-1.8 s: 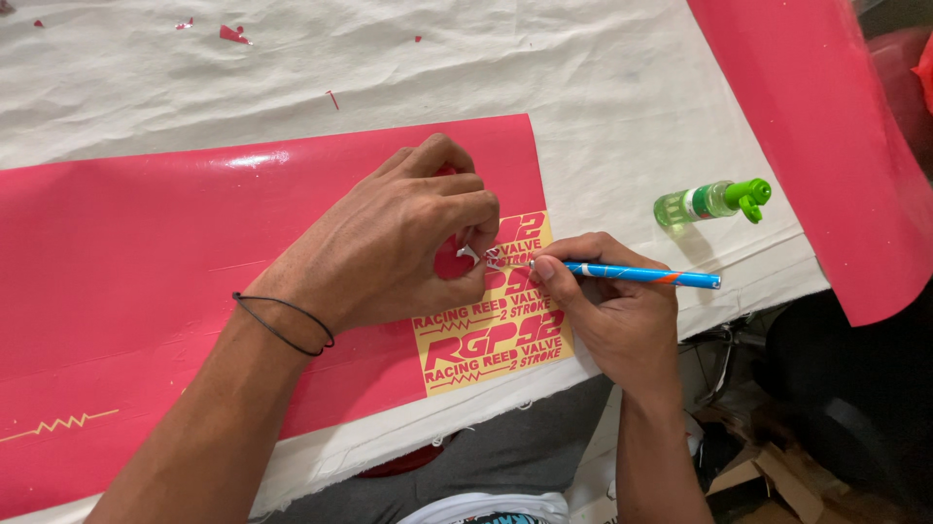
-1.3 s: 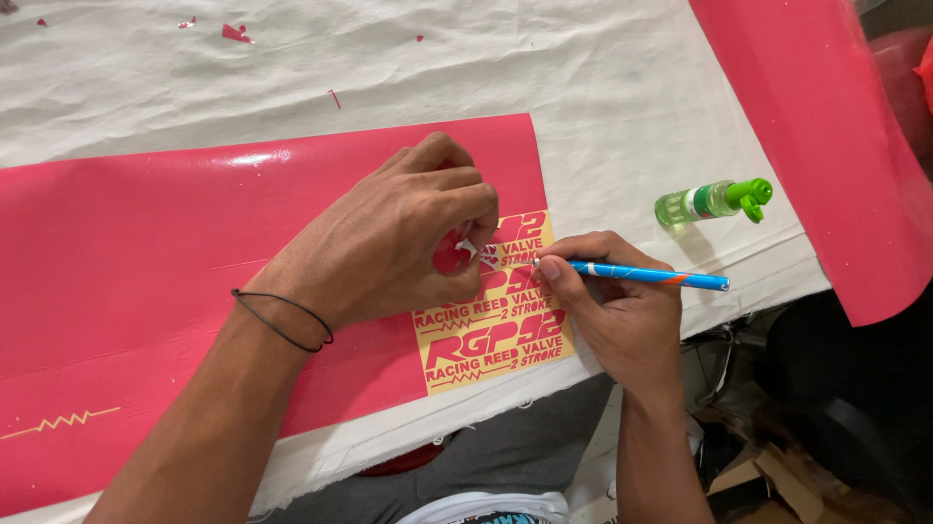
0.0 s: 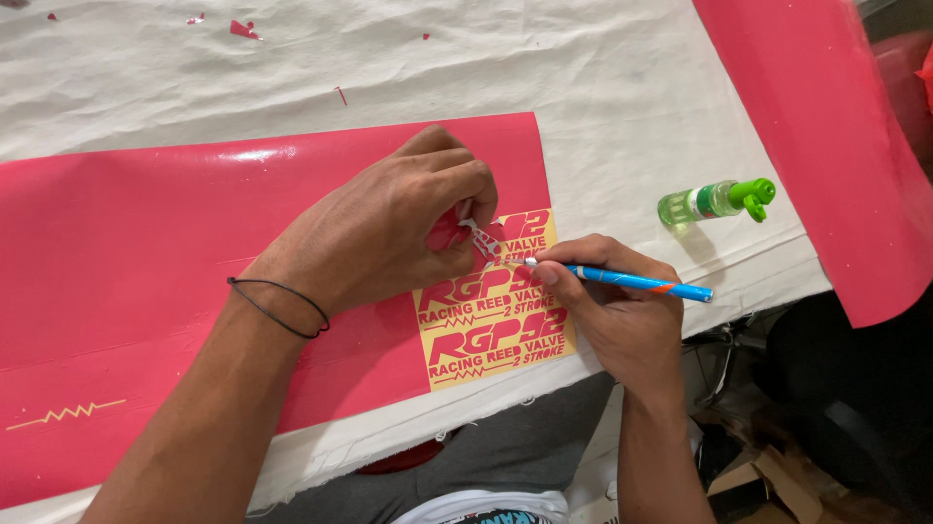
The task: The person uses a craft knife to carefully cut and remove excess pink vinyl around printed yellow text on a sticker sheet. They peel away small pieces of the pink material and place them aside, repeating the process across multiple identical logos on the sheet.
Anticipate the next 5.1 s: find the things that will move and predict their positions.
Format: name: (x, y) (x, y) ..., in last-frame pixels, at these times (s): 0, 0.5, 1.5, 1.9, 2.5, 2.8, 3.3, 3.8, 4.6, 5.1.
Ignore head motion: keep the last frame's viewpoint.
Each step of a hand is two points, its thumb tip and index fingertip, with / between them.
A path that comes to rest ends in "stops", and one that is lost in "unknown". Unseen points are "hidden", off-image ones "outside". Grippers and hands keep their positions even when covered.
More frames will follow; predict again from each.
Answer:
blue craft knife: (611, 278) (608, 279) (603, 281) (602, 283) (601, 283) (601, 283) (600, 282) (620, 270) (622, 257) (627, 267)
right hand: (540, 266)/(542, 259) (538, 267)/(537, 263) (534, 268)/(535, 264) (535, 270)/(536, 267) (534, 270)/(534, 267) (533, 269)/(533, 269) (532, 269)/(533, 269) (555, 253)/(552, 248) (563, 238)/(557, 233) (562, 252)/(559, 243)

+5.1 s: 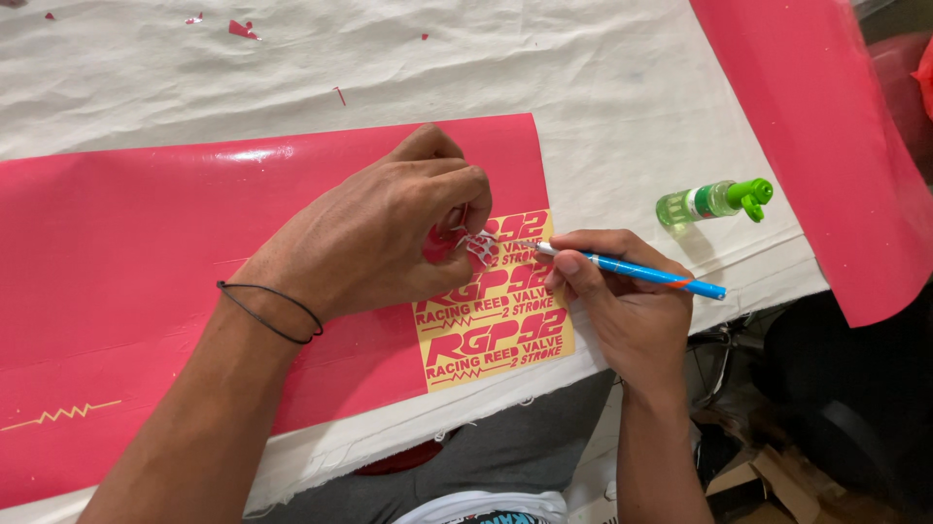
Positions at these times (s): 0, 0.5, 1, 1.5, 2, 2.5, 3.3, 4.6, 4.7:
blue craft knife: (625, 268) (611, 272) (596, 278) (593, 279) (593, 277) (597, 281) (590, 280) (566, 321) (556, 322)
strip of excess pink vinyl: (474, 243) (466, 243) (465, 243) (463, 243) (462, 244) (462, 243) (461, 246) (454, 245) (453, 246)
left hand: (463, 259)/(453, 241) (445, 257)/(445, 236) (447, 260)/(446, 237) (449, 261)/(445, 239) (449, 261)/(443, 242) (443, 259)/(446, 241) (445, 260)/(442, 244) (433, 254)/(436, 242) (432, 256)/(435, 241)
right hand: (560, 252)/(558, 244) (551, 259)/(554, 249) (537, 270)/(535, 255) (536, 269)/(532, 257) (536, 267)/(535, 255) (536, 272)/(537, 256) (535, 272)/(532, 258) (538, 314)/(500, 282) (529, 308)/(493, 282)

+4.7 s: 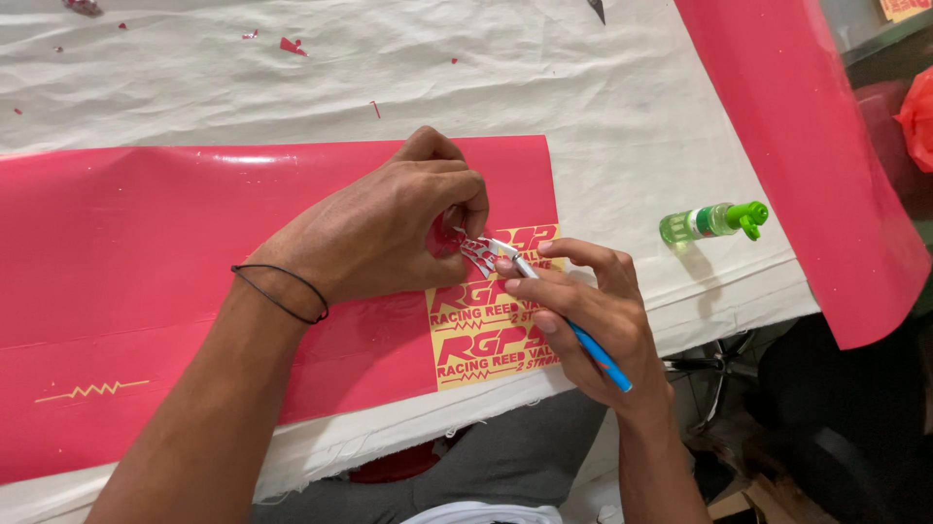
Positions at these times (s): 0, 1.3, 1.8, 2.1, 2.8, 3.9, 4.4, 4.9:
blue craft knife: (569, 323) (590, 299) (591, 301) (589, 300) (588, 298) (563, 324) (563, 322) (572, 327)
right hand: (545, 309)/(511, 285) (537, 261)/(528, 269) (540, 260)/(531, 271) (537, 262)/(529, 272) (538, 262)/(530, 272) (514, 289)/(494, 261) (520, 288)/(495, 264) (536, 299)/(510, 262)

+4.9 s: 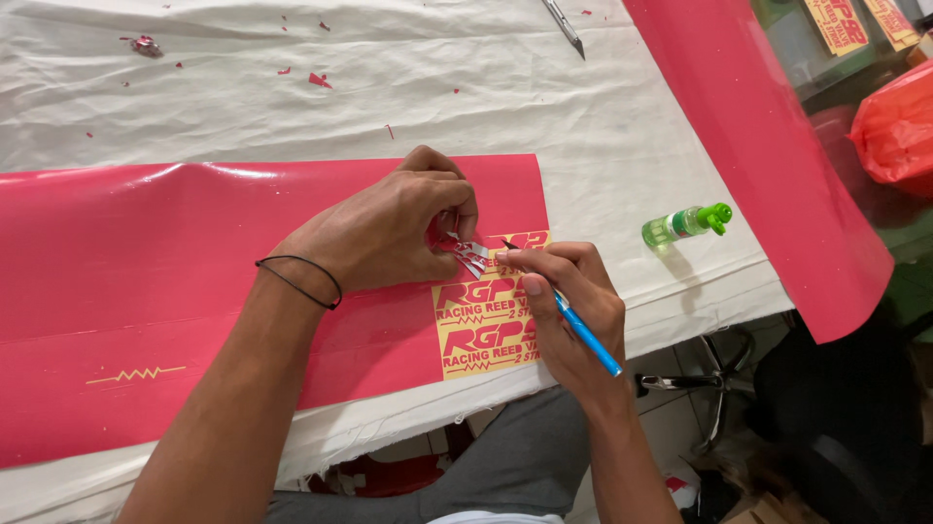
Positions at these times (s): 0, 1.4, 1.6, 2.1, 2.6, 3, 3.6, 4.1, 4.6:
blue craft knife: (564, 309) (598, 234) (589, 288) (563, 319) (557, 306) (549, 294) stops
left hand: (445, 261)/(453, 247) (432, 266)/(443, 244) (431, 255)/(446, 246) (431, 248)/(442, 242) (440, 243)/(440, 235) (440, 245)/(440, 236) (444, 254)/(449, 240) (440, 258)/(452, 241) (455, 258)/(466, 238)
right hand: (532, 282)/(509, 256) (575, 165)/(547, 141) (533, 249)/(528, 240) (506, 280)/(511, 282) (508, 266)/(515, 273) (506, 263)/(506, 264) (511, 263)/(513, 265) (507, 261)/(510, 265) (503, 267)/(502, 262)

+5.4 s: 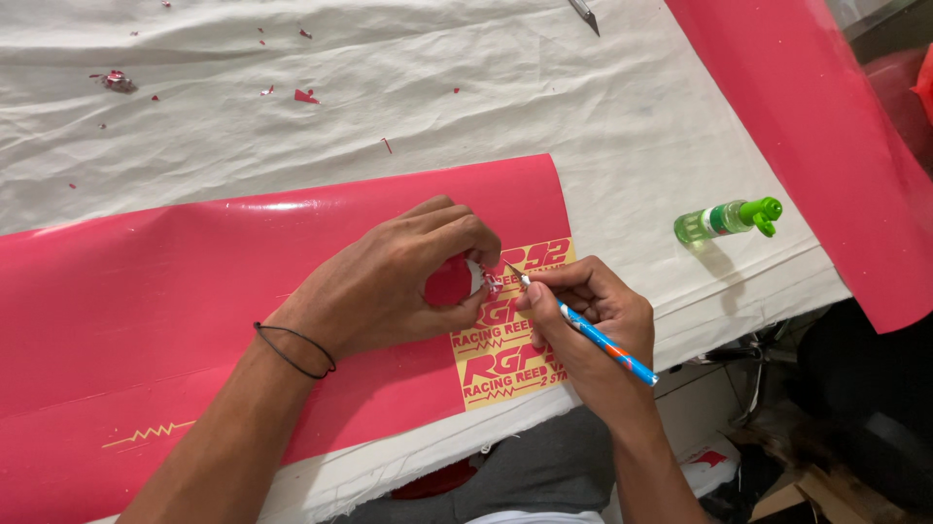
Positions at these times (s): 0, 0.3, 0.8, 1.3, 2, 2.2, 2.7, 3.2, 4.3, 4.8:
strip of excess pink vinyl: (480, 278) (477, 276) (478, 281) (476, 280) (476, 282) (477, 282) (477, 284) (473, 289) (472, 291) (466, 293)
left hand: (485, 289)/(485, 272) (483, 291)/(478, 272) (469, 299)/(483, 276) (476, 296)/(478, 276) (478, 294)/(480, 277) (478, 292)/(477, 276) (480, 298)/(478, 283) (475, 304)/(464, 288) (459, 299)/(453, 295) (449, 302)/(453, 301)
right hand: (531, 286)/(532, 288) (527, 285)/(527, 288) (528, 287)/(528, 289) (528, 285)/(527, 291) (524, 293)/(523, 288) (524, 289)/(523, 286) (523, 295)/(523, 289) (522, 302)/(519, 289) (530, 306)/(528, 304) (526, 307)/(529, 317)

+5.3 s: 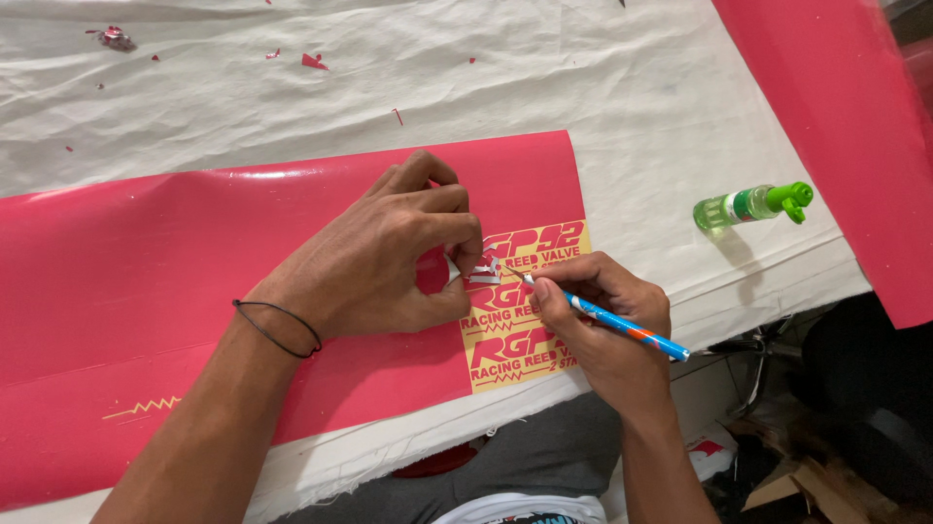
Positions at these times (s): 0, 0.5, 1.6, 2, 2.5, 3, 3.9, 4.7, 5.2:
strip of excess pink vinyl: (477, 272) (477, 273) (477, 270) (476, 271) (477, 272) (477, 273) (467, 274) (455, 262) (436, 264)
left hand: (454, 282)/(461, 277) (457, 286)/(460, 279) (457, 283)/(461, 275) (459, 282)/(463, 275) (464, 282)/(461, 277) (469, 283)/(465, 274) (484, 293)/(454, 279) (499, 273)/(447, 280) (499, 266)/(434, 280)

